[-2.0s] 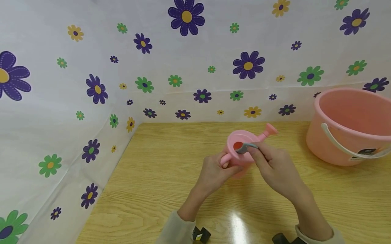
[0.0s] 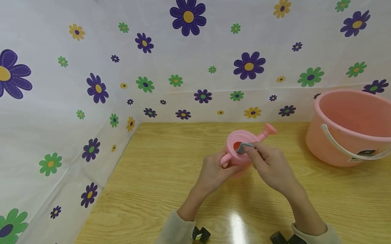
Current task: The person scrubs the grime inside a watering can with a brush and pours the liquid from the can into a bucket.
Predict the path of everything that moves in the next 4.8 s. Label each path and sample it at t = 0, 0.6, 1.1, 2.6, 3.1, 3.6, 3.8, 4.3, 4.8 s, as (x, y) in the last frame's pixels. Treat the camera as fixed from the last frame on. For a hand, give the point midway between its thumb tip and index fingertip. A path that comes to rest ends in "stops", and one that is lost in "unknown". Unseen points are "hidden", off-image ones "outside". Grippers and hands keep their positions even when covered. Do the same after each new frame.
right hand: (235, 150) (239, 147) (243, 147) (236, 153) (236, 152) (237, 151) (237, 151) (238, 150) (239, 147)

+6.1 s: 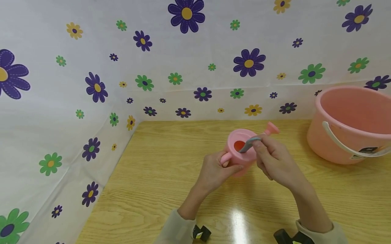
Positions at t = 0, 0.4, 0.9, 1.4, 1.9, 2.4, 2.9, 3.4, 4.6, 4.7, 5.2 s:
right hand: (240, 145) (236, 147) (236, 149) (236, 148) (239, 146) (240, 144) (239, 145) (237, 148) (245, 143) (247, 141) (248, 136)

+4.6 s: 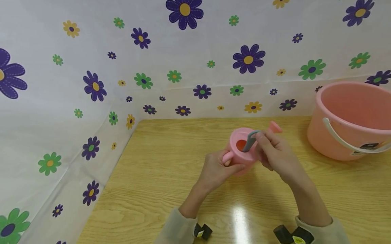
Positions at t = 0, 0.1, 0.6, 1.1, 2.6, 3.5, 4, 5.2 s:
right hand: (245, 140) (247, 138) (248, 134) (244, 131) (237, 136) (243, 132) (246, 130) (242, 133)

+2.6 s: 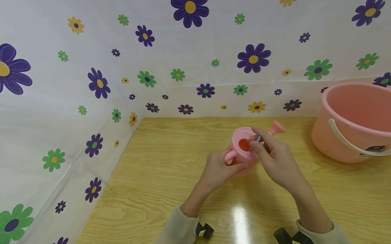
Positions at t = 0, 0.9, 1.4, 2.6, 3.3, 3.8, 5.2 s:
right hand: (241, 136) (247, 133) (251, 130) (246, 134) (252, 130) (246, 133) (244, 135)

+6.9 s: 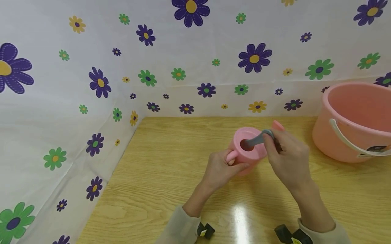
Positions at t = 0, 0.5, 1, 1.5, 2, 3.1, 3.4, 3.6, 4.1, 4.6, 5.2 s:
right hand: (254, 136) (249, 138) (246, 139) (250, 137) (257, 136) (246, 140) (247, 140) (249, 140) (252, 139) (250, 138) (245, 140)

